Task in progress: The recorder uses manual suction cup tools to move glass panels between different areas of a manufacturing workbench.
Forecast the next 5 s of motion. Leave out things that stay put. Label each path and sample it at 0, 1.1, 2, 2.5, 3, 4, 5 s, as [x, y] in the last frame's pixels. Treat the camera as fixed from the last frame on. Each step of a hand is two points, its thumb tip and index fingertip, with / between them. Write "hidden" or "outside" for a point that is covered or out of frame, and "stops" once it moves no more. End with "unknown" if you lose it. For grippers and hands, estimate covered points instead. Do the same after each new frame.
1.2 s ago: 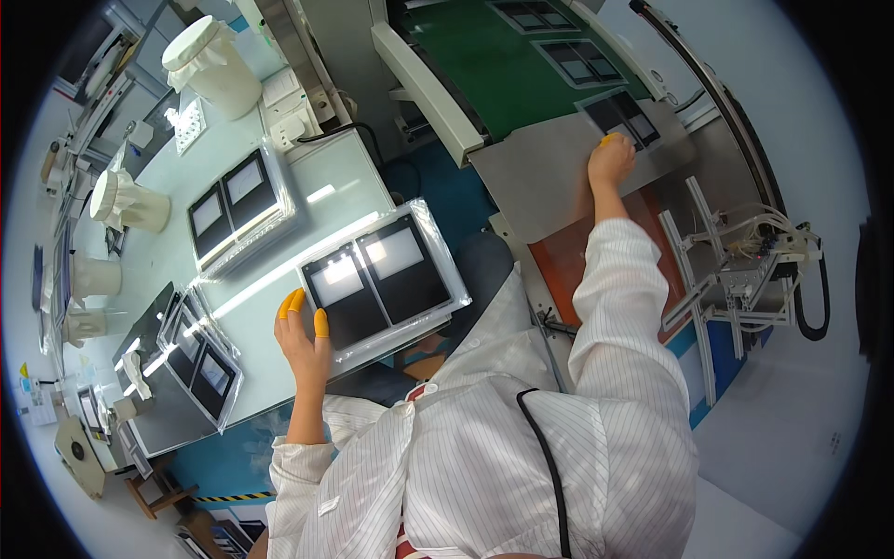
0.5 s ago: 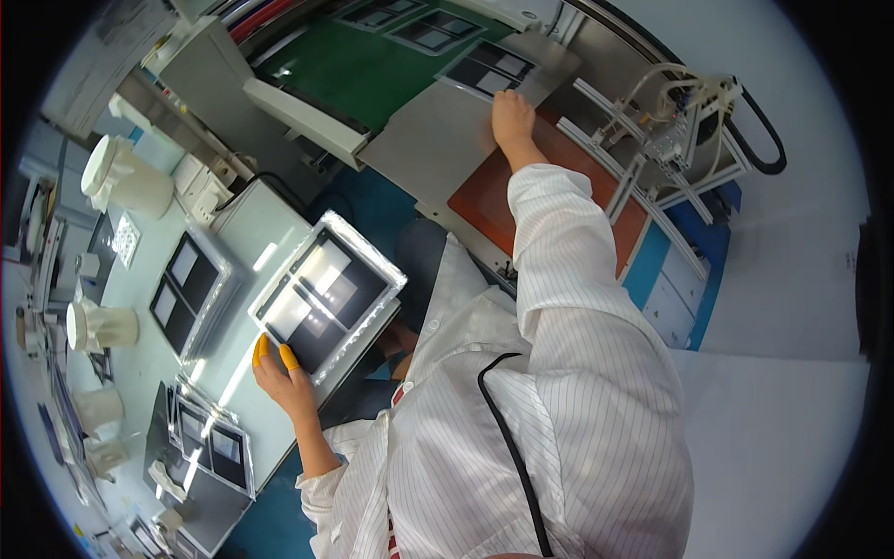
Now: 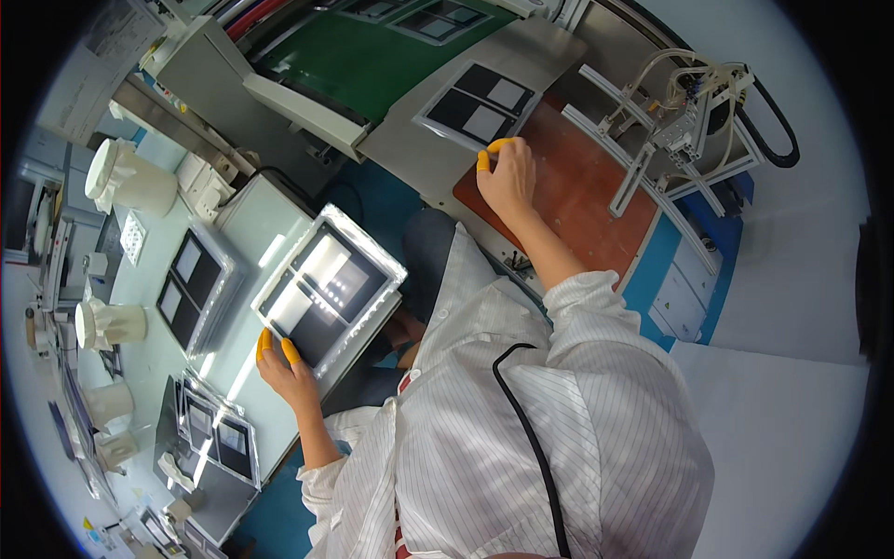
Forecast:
film-covered black two-window glass panel: [478, 106] [325, 296] [317, 292] [317, 292] [317, 292] [317, 292] hidden
film-covered black two-window glass panel: [439, 18] [439, 18] [439, 18] [439, 18] [441, 23] [348, 111] [318, 289]
right hand: [485, 153]/[497, 147] [342, 194]/[335, 194] [379, 140]/[384, 127] [463, 64]/[471, 54] [464, 53]/[464, 47] [434, 87]/[433, 59] [324, 200]/[309, 175]

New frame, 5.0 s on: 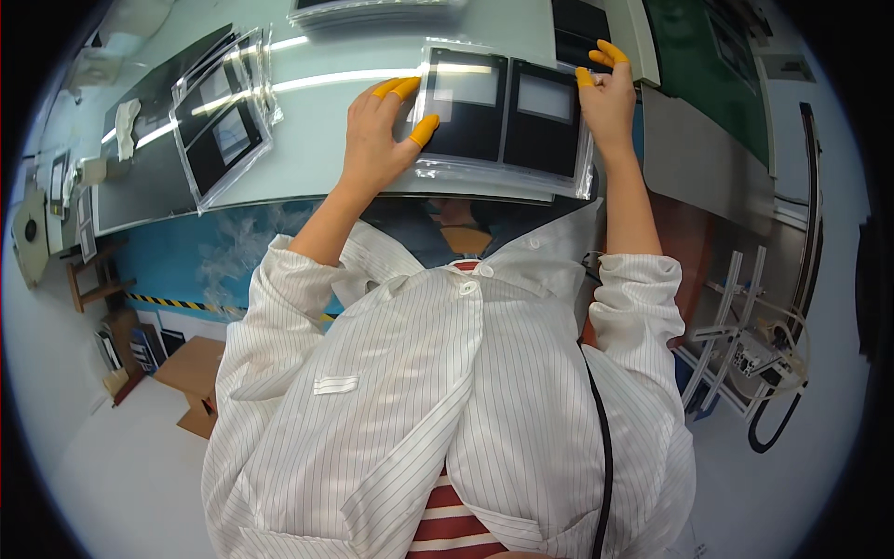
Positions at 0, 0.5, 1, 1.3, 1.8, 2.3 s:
stack of film-covered black glass panels: [503, 123] [503, 117] [500, 116] [474, 97] [471, 107] [466, 140]
left hand: [431, 122]/[416, 86] [429, 125]/[413, 82] [424, 108]/[407, 73] [398, 104]/[381, 67] [347, 83]/[364, 67] [395, 157]/[385, 122]
right hand: [584, 72]/[601, 47] [568, 121]/[565, 124] [586, 127]/[605, 115] [566, 128]/[579, 99] [591, 112]/[577, 89] [516, 162]/[528, 135]

